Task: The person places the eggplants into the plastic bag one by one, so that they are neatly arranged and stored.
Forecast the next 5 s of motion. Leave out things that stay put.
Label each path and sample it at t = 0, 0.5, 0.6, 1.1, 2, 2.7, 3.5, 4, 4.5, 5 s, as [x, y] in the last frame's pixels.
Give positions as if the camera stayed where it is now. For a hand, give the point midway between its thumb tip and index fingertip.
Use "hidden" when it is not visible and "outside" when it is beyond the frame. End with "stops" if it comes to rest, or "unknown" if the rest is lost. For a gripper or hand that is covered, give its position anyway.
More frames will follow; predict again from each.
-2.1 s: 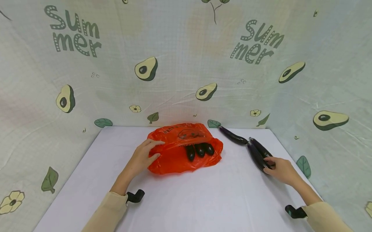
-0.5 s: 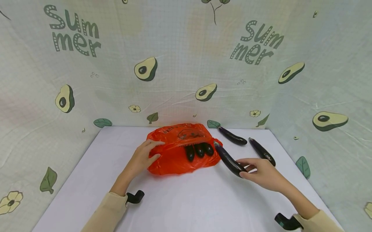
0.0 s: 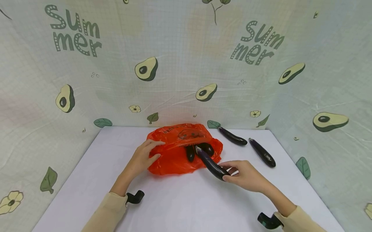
dark purple eggplant: [212, 164] [198, 159] [196, 158] [188, 156] [183, 156] stops
right hand: [222, 174] [205, 169] [202, 168] [193, 163] [186, 163] [184, 160] [187, 158] [217, 158] [256, 151] [269, 156]

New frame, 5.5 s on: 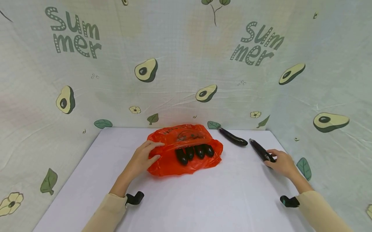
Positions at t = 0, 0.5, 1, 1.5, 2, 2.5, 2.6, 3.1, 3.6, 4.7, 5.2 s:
dark purple eggplant: [262, 152] [262, 153] [262, 153] [262, 151] [252, 151] [225, 165] [220, 165] [194, 164] [182, 161] [176, 161] [176, 161]
right hand: [270, 159] [272, 159] [272, 159] [272, 158] [262, 160] [237, 173] [231, 174] [202, 173] [185, 165] [176, 167] [177, 166]

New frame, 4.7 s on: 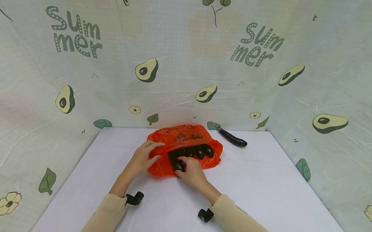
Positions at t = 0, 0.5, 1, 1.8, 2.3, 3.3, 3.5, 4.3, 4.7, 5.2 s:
right hand: [176, 167] [177, 166] [177, 164] [175, 162] [175, 162] [223, 151] [234, 146] [243, 141] stops

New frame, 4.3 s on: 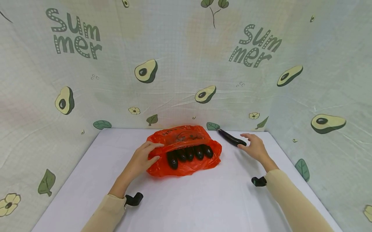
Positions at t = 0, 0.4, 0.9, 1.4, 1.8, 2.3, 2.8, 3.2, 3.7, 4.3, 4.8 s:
curved dark purple eggplant: [232, 139] [232, 139] [232, 139] [230, 139] [231, 141] [234, 143] [233, 142] [232, 144] [223, 153] [203, 165] [189, 165]
right hand: [242, 141] [241, 142] [240, 142] [239, 144] [241, 147] [243, 150] [242, 149] [242, 153] [234, 163] [213, 175] [196, 174]

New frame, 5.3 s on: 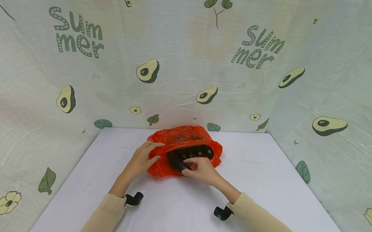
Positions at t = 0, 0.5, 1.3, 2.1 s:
curved dark purple eggplant: [177, 163] [170, 162] [168, 166] [166, 163]
right hand: [183, 170] [174, 169] [173, 173] [169, 170]

